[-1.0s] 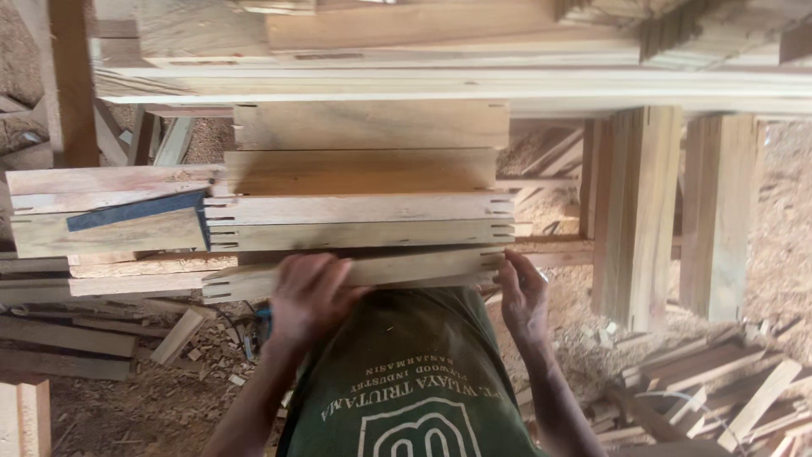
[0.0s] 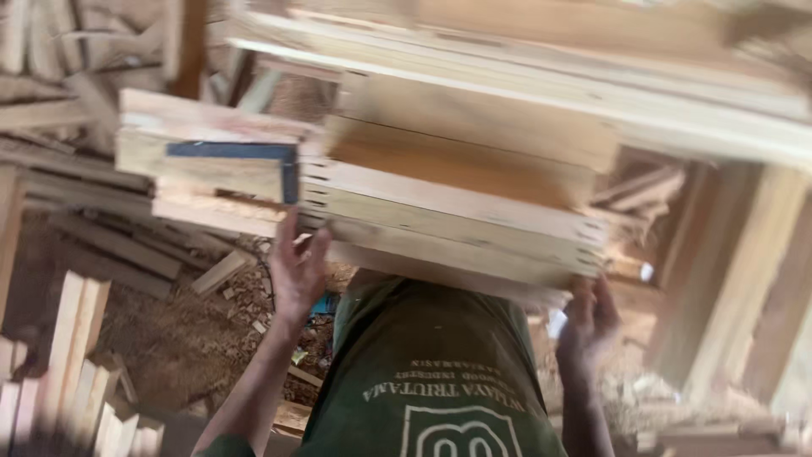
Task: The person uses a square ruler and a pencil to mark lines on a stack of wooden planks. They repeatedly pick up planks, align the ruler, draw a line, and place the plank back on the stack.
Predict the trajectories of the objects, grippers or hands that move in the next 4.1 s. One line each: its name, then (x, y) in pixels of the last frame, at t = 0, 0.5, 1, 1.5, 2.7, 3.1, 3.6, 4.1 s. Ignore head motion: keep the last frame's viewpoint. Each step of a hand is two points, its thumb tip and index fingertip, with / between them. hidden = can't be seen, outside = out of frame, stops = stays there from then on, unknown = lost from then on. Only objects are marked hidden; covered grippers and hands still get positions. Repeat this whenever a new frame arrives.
greenish slotted wooden plank: (447, 250) (452, 239) (428, 243) stops
pinkish slotted wooden plank: (218, 123) (218, 123) (218, 123) (204, 104) (302, 138) (439, 166) (453, 189) (448, 185)
thin pencil: hidden hidden hidden hidden (548, 264) (664, 223) hidden hidden
left hand: (319, 229)/(304, 206) (316, 217)/(293, 184) (246, 112)/(227, 81) (264, 121)/(231, 113) (363, 111)/(304, 122) (506, 145)/(501, 142) (454, 189)/(424, 184) (305, 169)/(309, 161)
right hand: (584, 284)/(580, 267) (593, 273)/(591, 257) (593, 252)/(599, 230) (587, 259)/(590, 243) (471, 230)/(497, 193) (572, 206)/(585, 181) (600, 222)/(592, 202) (607, 239)/(600, 233)

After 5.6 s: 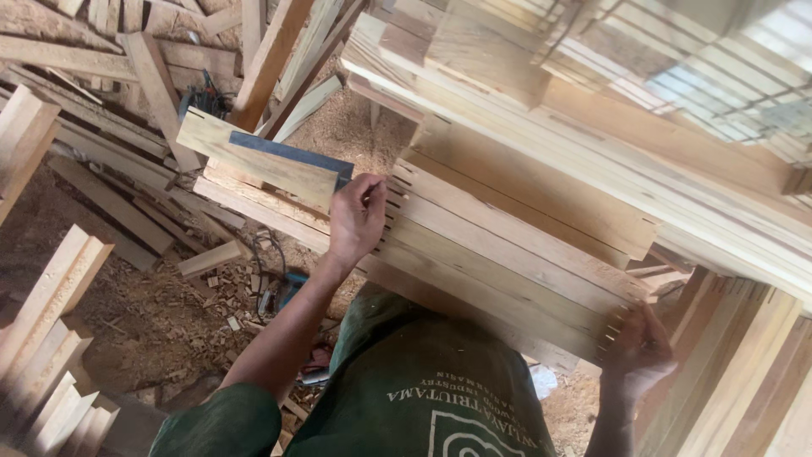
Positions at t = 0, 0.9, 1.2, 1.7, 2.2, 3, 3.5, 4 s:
dark metal square ruler: (302, 155) (285, 138) (240, 158) (373, 303) outside outside (612, 443) (620, 407)
yellowish slotted wooden plank: (277, 166) (277, 166) (277, 166) (256, 166) (250, 181) (343, 346) (442, 337) (478, 328)
thin pencil: hidden hidden hidden hidden outside (601, 449) (608, 422) hidden
left hand: (379, 186)/(386, 184) (315, 155)/(310, 149) (276, 166)/(278, 168) (311, 186)/(306, 143) (297, 203)/(283, 181) (401, 394)/(384, 349) (478, 369)/(483, 343) (373, 292)/(342, 254)
right hand: (640, 313)/(643, 303) (650, 319)/(650, 308) (499, 276)/(499, 254) (428, 428)/(424, 413) outside outside/(658, 456) (586, 410)/(594, 392) (598, 388)/(605, 364)

